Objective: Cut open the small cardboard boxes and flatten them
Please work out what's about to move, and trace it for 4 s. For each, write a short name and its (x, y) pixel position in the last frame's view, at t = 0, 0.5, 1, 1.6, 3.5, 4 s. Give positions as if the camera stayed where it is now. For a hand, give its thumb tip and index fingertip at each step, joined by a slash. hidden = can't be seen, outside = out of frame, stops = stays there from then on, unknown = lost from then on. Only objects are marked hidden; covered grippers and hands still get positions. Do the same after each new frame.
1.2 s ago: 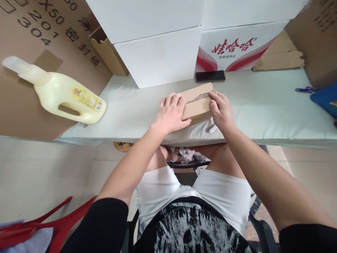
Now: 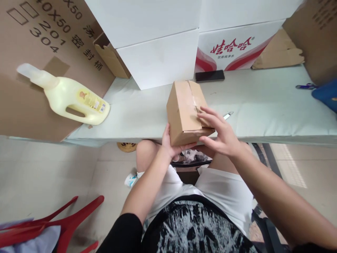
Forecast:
white utility knife: (225, 117) (225, 117) (225, 117) (225, 117) hidden (213, 109)
left hand: (170, 122)/(188, 124) (181, 142)/(192, 158) (182, 107)/(187, 101) (189, 115)/(189, 99) (185, 107)/(181, 99) (183, 108)/(180, 99)
right hand: (198, 137)/(196, 115) (191, 142)/(187, 130) (189, 142)/(185, 131) (205, 129)/(201, 116) unknown

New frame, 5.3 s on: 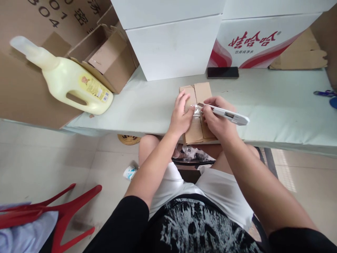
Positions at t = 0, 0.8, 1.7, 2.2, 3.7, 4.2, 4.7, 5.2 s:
white utility knife: (225, 114) (221, 114) (220, 114) (222, 116) (230, 111) (231, 111) (235, 110) (231, 110)
right hand: (206, 106)/(204, 106) (203, 107)/(202, 107) (201, 108)/(200, 109) (202, 109)/(202, 110) (204, 110)/(204, 113) (205, 111)/(206, 114) stops

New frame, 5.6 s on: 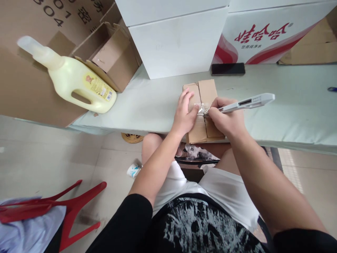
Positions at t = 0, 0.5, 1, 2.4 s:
small brown cardboard box with torn seam: (203, 111) (203, 111) (203, 112) (196, 115)
white utility knife: (242, 104) (251, 107) (265, 123) (239, 120)
left hand: (201, 105)/(195, 92) (200, 105)/(194, 92) (206, 109)/(195, 92) (179, 114)/(174, 104)
right hand: (209, 111)/(213, 115) (214, 111)/(218, 115) (251, 109)/(249, 112) (218, 137)/(220, 126)

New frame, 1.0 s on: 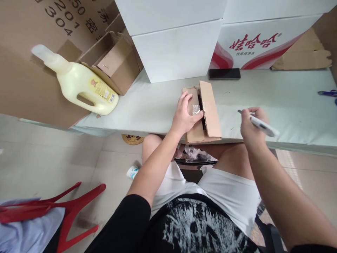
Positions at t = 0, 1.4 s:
small brown cardboard box with torn seam: (201, 113) (194, 116)
white utility knife: (259, 124) (234, 120)
left hand: (203, 111)/(193, 95) (178, 115)/(173, 106)
right hand: (245, 111)/(244, 114) (214, 137)/(217, 126)

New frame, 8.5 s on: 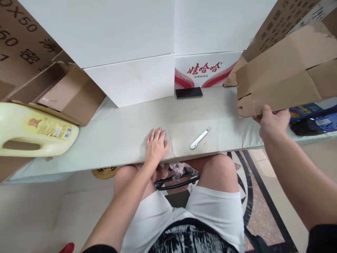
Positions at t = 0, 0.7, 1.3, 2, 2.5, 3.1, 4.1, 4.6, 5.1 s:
small brown cardboard box with torn seam: (284, 74) (245, 78) stops
narrow brown cardboard box: (61, 95) (61, 95) (61, 95) (61, 95) (67, 97) (90, 135) (182, 138) (180, 136) (179, 135)
left hand: (167, 141)/(166, 131) (166, 142)/(166, 132) (168, 141)/(167, 132) (138, 132)/(139, 125) (63, 108)/(58, 105) (70, 132)/(74, 138) (152, 148)/(153, 148) (159, 145)/(156, 135) (159, 134)/(150, 117)
right hand: (261, 107)/(271, 103) (232, 104)/(234, 100) (202, 134)/(204, 128) (203, 135)/(205, 131) (202, 135)/(204, 132) (202, 136)/(204, 132) (206, 128)/(199, 126) (203, 126)/(190, 123) (199, 134)/(199, 122)

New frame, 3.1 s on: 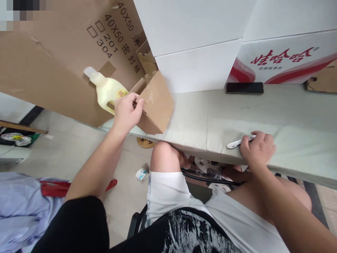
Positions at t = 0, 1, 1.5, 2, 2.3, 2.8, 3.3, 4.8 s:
white utility knife: (239, 142) (239, 142) (239, 142) (239, 142) (239, 142) (239, 142) (239, 142) (244, 137)
narrow brown cardboard box: (149, 105) (225, 127) (223, 126) (220, 126) (221, 128) (222, 129) (202, 106) (221, 136)
left hand: (140, 100)/(141, 104) (193, 128)/(193, 129) (199, 128)/(199, 118) (200, 119)/(197, 100) (201, 125)/(203, 117) (213, 144)/(223, 116) (190, 113)/(192, 100) (219, 133)/(218, 117)
right hand: (245, 137)/(249, 134) (261, 124)/(250, 120) (257, 121)/(237, 116) (245, 131)/(250, 117) (248, 133)/(242, 129) (246, 132)/(240, 132) (267, 142)/(269, 121) (237, 142)/(240, 135)

